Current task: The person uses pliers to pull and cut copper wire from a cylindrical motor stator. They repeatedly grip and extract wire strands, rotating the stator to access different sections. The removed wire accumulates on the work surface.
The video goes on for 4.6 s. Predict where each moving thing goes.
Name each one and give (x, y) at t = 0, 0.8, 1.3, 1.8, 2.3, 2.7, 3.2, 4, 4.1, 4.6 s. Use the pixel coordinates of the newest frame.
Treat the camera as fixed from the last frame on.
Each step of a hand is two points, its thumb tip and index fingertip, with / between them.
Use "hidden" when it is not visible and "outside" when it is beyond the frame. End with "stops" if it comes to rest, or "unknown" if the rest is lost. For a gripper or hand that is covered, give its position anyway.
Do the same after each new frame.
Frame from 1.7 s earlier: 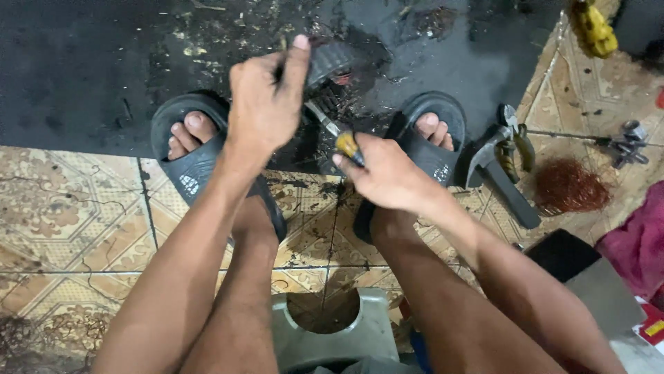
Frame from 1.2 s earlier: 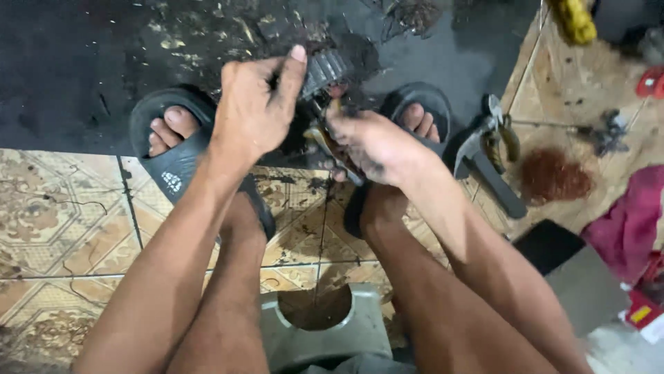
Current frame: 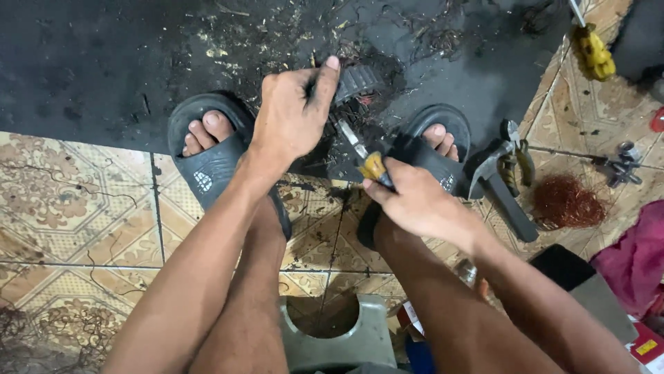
cylindrical motor stator: (343, 98) (342, 94) (342, 97) (355, 114) (343, 97) (339, 102) (352, 105) (338, 95) stops
yellow-handled pliers: (369, 163) (454, 185) (368, 161) (371, 151) (359, 164) (389, 180) (364, 157) (366, 179) (364, 180) (366, 169)
left hand: (334, 66)/(323, 114) (327, 67)/(327, 110) (331, 69)/(327, 113) (342, 78)/(334, 123) (319, 68)/(318, 117) (318, 73)/(314, 123) (340, 78)/(327, 124) (313, 59)/(305, 116) stops
right hand: (371, 190)/(370, 190) (461, 228)/(448, 224) (368, 184)/(384, 176) (362, 155)/(371, 171) (347, 172)/(358, 191) (384, 195)/(394, 184) (350, 174)/(357, 184) (365, 186)/(360, 186) (362, 186)/(358, 185) (360, 179)/(365, 196)

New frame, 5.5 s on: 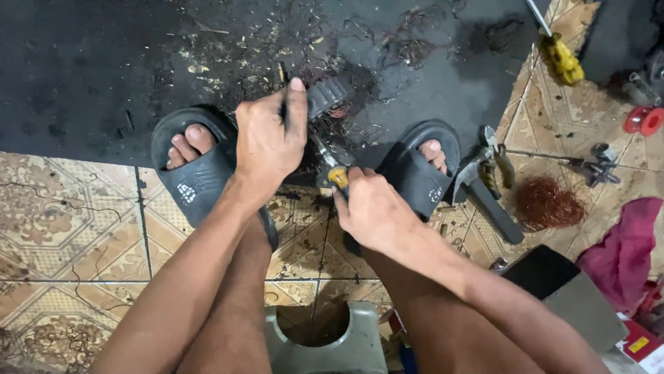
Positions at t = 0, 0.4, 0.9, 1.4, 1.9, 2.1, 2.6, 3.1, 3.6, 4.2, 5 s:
cylindrical motor stator: (320, 109) (316, 108) (309, 104) (319, 103) (325, 101) (315, 101) (324, 112) (326, 102) (304, 97) (291, 90) (306, 90)
yellow-handled pliers: (336, 172) (332, 163) (341, 171) (339, 162) (329, 147) (334, 152) (337, 162) (323, 147) (359, 187) (368, 167) (352, 170)
left hand: (295, 83)/(294, 127) (294, 79)/(293, 124) (283, 73)/(283, 120) (307, 73)/(295, 126) (312, 71)/(293, 125) (301, 70)/(278, 122) (304, 85)/(296, 132) (310, 71)/(286, 118) (298, 60)/(278, 103) (265, 28)/(257, 77) (296, 55)/(293, 93)
right hand: (331, 200)/(344, 200) (326, 185)/(326, 191) (341, 185)/(341, 182) (339, 178)/(350, 172) (320, 158)/(330, 166) (326, 168)/(331, 172) (329, 145)/(341, 166) (307, 153)/(306, 149) (359, 196)/(350, 194) (360, 185)/(357, 185) (358, 169)/(343, 181)

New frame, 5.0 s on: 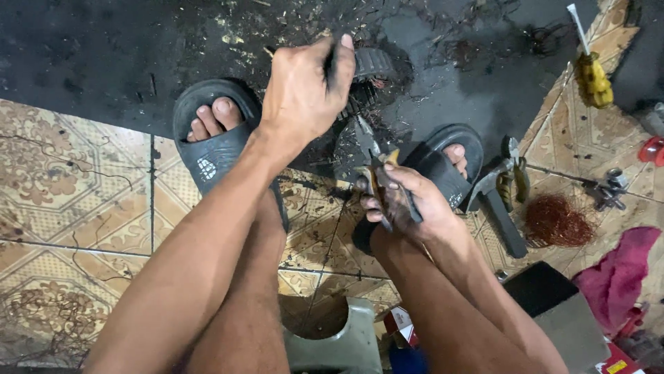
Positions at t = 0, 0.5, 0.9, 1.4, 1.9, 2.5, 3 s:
cylindrical motor stator: (351, 80) (340, 80) (343, 81) (338, 76) (367, 87) (367, 84) (363, 77)
yellow-handled pliers: (379, 168) (373, 168) (376, 169) (397, 170) (410, 120) (388, 138) (405, 169)
left hand: (348, 42)/(335, 82) (327, 40)/(326, 74) (331, 50)/(324, 85) (332, 37)/(333, 75) (382, 60)/(364, 89) (366, 51)/(356, 85) (353, 44)/(352, 78)
right hand: (386, 167)/(367, 178) (365, 179)/(371, 188) (390, 170)/(359, 174) (396, 190)/(408, 175) (423, 161)/(422, 125) (418, 164)/(407, 146) (407, 175)/(390, 170)

